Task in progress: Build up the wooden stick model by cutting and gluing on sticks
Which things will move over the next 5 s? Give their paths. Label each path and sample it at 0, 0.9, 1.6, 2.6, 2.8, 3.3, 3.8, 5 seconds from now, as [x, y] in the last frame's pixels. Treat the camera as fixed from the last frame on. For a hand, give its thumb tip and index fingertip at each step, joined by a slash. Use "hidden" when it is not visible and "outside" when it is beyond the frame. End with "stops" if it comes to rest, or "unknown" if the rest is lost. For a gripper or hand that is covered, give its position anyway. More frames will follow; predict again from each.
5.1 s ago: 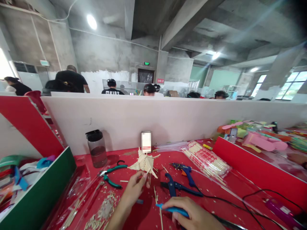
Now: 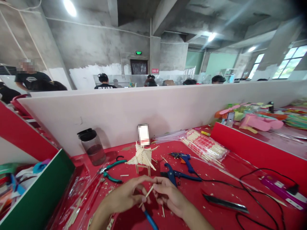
dark blue cutter: [173, 176] [173, 176] [171, 179] [168, 196] [166, 198] [155, 193] [152, 192] [149, 191]
thin wooden stick: [146, 195] [142, 192] [139, 191] [138, 194] [138, 195] [138, 195] [138, 193] [135, 191]
left hand: [145, 201]/[154, 182] [143, 196]/[148, 180] [140, 196]/[144, 177] [141, 197]/[144, 178] [142, 198]/[145, 178] [144, 198]/[144, 183] [141, 196]/[143, 182] [137, 195]/[142, 182]

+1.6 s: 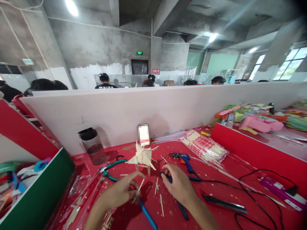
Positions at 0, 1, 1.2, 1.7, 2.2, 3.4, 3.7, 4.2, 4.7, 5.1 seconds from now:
dark blue cutter: [171, 179] [168, 195] [165, 197] [155, 193] [152, 192] [148, 191] [148, 191] [147, 190] [146, 190] [144, 192]
thin wooden stick: [139, 190] [138, 193] [138, 194] [138, 194] [138, 192] [135, 190] [135, 190] [135, 190] [134, 191] [132, 193]
left hand: [139, 195]/[144, 177] [141, 196]/[143, 177] [142, 197]/[145, 178] [143, 197]/[144, 182] [141, 195]/[143, 181] [137, 194]/[142, 181] [136, 193]/[142, 180] [134, 194]/[142, 182] [132, 195]/[142, 179] [133, 196]/[139, 180]
right hand: [163, 176]/[162, 171] [172, 201]/[161, 190] [167, 200]/[157, 191] [160, 196]/[152, 191] [158, 195]/[151, 188] [151, 190]/[151, 199] [151, 190]/[151, 200] [151, 189]/[152, 195] [150, 190]/[152, 200] [149, 192]/[152, 202]

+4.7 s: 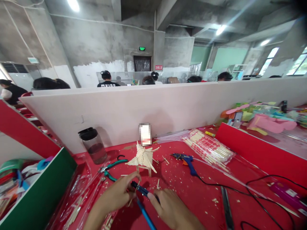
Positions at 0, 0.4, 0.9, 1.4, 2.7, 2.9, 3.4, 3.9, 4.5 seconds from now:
dark blue cutter: [146, 193] [144, 195] [146, 198] [149, 199] [173, 177] [175, 180] [178, 181] stops
thin wooden stick: [134, 193] [132, 195] [135, 186] hidden [135, 195] [141, 194] [152, 195] [153, 197] hidden
left hand: [132, 197]/[142, 181] [133, 199]/[139, 181] [136, 186]/[135, 187] [137, 189]/[133, 190] [131, 191]/[135, 195] [138, 191]/[139, 192] [156, 194]/[151, 194] [157, 198]/[153, 195] [111, 163]/[107, 163]
right hand: [150, 193]/[153, 203] [149, 195]/[152, 205] [147, 198]/[152, 202] [148, 200]/[155, 199] [175, 180]/[179, 175] [175, 184]/[178, 173] [154, 195]/[152, 197] [156, 199]/[153, 201] [157, 201]/[151, 202]

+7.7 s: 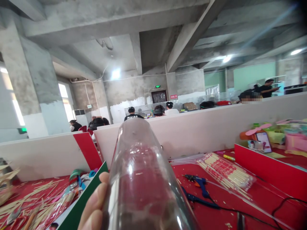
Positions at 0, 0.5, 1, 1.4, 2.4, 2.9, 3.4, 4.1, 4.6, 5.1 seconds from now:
thin wooden stick: hidden hidden hidden hidden [170, 190] [171, 187] [169, 188] [160, 178] stops

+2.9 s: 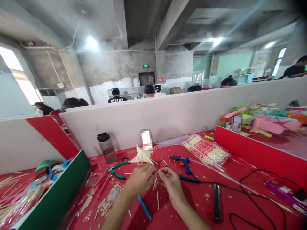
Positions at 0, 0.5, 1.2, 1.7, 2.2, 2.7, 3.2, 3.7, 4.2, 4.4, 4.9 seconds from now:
thin wooden stick: [157, 172] [155, 173] [146, 164] [145, 164] [144, 163] [144, 163] hidden hidden hidden hidden hidden
left hand: [156, 175]/[156, 175] [154, 176]/[154, 180] [148, 165]/[147, 171] [147, 163]/[147, 169] [146, 162]/[146, 169] [145, 161]/[147, 168] [143, 161]/[145, 168] [144, 166]/[144, 165] [144, 164]/[145, 165] stops
right hand: [159, 170]/[159, 172] [157, 173]/[158, 175] [155, 171]/[151, 159] [150, 165]/[146, 157] [149, 167]/[146, 159] [150, 167]/[144, 159] [150, 167]/[142, 161] [149, 167]/[142, 161] [150, 167]/[145, 156] [150, 166]/[146, 158] [149, 166]/[145, 159]

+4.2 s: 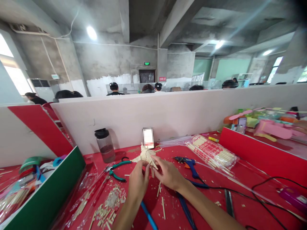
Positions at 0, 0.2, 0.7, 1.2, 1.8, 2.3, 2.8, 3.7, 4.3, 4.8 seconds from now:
light blue pen: [149, 216] [149, 216] [149, 216] [149, 216] [149, 216] [149, 216] [149, 216] [149, 216] [139, 203] [141, 199]
left hand: [148, 166]/[149, 167] [149, 166]/[150, 167] [150, 164]/[149, 167] [149, 165]/[149, 166] [148, 164]/[148, 167] [148, 164]/[148, 166] [149, 164]/[148, 167] [145, 166]/[144, 168] [128, 180]/[127, 182] [128, 178]/[125, 181]
right hand: [155, 169]/[150, 157] [155, 169]/[150, 159] [154, 169]/[150, 160] [155, 168]/[150, 161] [154, 169]/[149, 161] [155, 170]/[149, 161] [155, 170]/[150, 160] [163, 170]/[159, 166] [145, 206]/[143, 199] [142, 201]/[143, 200]

